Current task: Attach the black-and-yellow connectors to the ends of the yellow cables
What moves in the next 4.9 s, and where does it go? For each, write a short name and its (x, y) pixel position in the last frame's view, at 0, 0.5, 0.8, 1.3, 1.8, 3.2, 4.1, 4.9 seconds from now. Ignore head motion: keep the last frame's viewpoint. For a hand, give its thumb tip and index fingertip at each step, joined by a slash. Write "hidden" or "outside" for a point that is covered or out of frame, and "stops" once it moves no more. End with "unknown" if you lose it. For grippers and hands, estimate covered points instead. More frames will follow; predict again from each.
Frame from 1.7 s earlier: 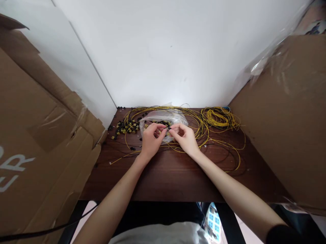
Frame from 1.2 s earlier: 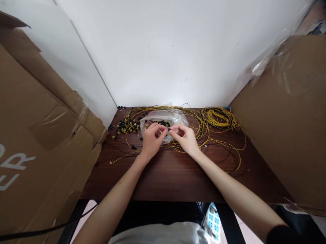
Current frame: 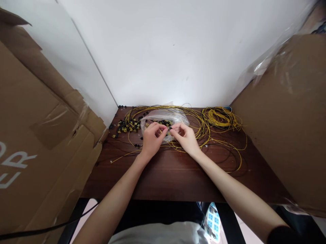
thin yellow cable: (168, 129) (169, 128) (168, 127) (169, 128) (169, 129) (165, 118) (176, 125) (173, 120)
small black connector: (170, 128) (172, 127) (171, 127) (172, 127) (170, 128) (189, 117) (177, 123) (181, 120)
left hand: (167, 130)/(168, 130) (167, 129)/(168, 129) (166, 129)/(167, 128) (166, 129)/(167, 129) (167, 130)/(168, 130) (143, 118)/(138, 114) (144, 128)/(154, 116) (153, 125)/(156, 120)
right hand: (170, 131)/(171, 129) (172, 129)/(173, 128) (171, 129)/(173, 128) (171, 129)/(173, 128) (170, 131)/(170, 130) (192, 116)/(192, 117) (178, 125)/(177, 122) (183, 122)/(183, 119)

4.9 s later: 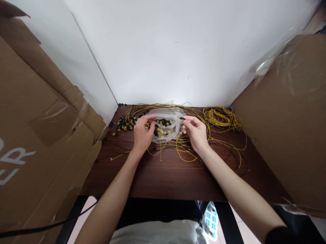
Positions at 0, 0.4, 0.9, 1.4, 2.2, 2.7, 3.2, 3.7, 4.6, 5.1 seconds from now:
thin yellow cable: (173, 119) (185, 127) (198, 144) (181, 116) (184, 133) (174, 121) (171, 130) (173, 127) stops
small black connector: (181, 119) (198, 118) (204, 114) (194, 115) (204, 113) (178, 121) (170, 127) stops
left hand: (153, 123)/(156, 119) (155, 124)/(157, 120) (154, 118)/(159, 119) (143, 120)/(144, 114) (138, 127)/(140, 112) (158, 123)/(162, 121) (169, 131)/(171, 129) (167, 129)/(169, 128) stops
right hand: (183, 121)/(184, 118) (199, 117)/(200, 120) (204, 114)/(203, 117) (194, 116)/(196, 116) (205, 113)/(207, 112) (181, 123)/(178, 120) (172, 130)/(171, 129) (177, 125)/(177, 124) (179, 123)/(179, 123) (173, 128)/(171, 128)

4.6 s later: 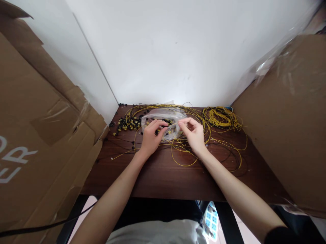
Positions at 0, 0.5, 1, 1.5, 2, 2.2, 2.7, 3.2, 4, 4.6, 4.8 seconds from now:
right hand: (180, 123)/(179, 123) (174, 128)/(172, 128) (176, 125)/(175, 126) (183, 121)/(182, 121) (181, 121)/(180, 123) (181, 122)/(179, 123) (181, 121)/(180, 123) (177, 126)/(175, 126) (173, 129)/(171, 130) (176, 127)/(173, 124) (174, 130)/(171, 129)

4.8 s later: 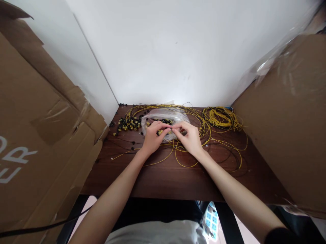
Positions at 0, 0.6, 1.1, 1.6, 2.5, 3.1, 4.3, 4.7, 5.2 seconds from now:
left hand: (170, 129)/(171, 128) (166, 126)/(168, 125) (165, 125)/(168, 123) (165, 125)/(169, 124) (169, 128)/(171, 125) (165, 127)/(167, 125) (169, 131)/(168, 129) stops
right hand: (174, 130)/(171, 129) (179, 125)/(178, 124) (177, 126)/(177, 126) (177, 126)/(176, 126) (176, 127)/(175, 129) (176, 126)/(173, 127) (173, 126)/(173, 130) (170, 128)/(169, 129) (171, 128)/(171, 130)

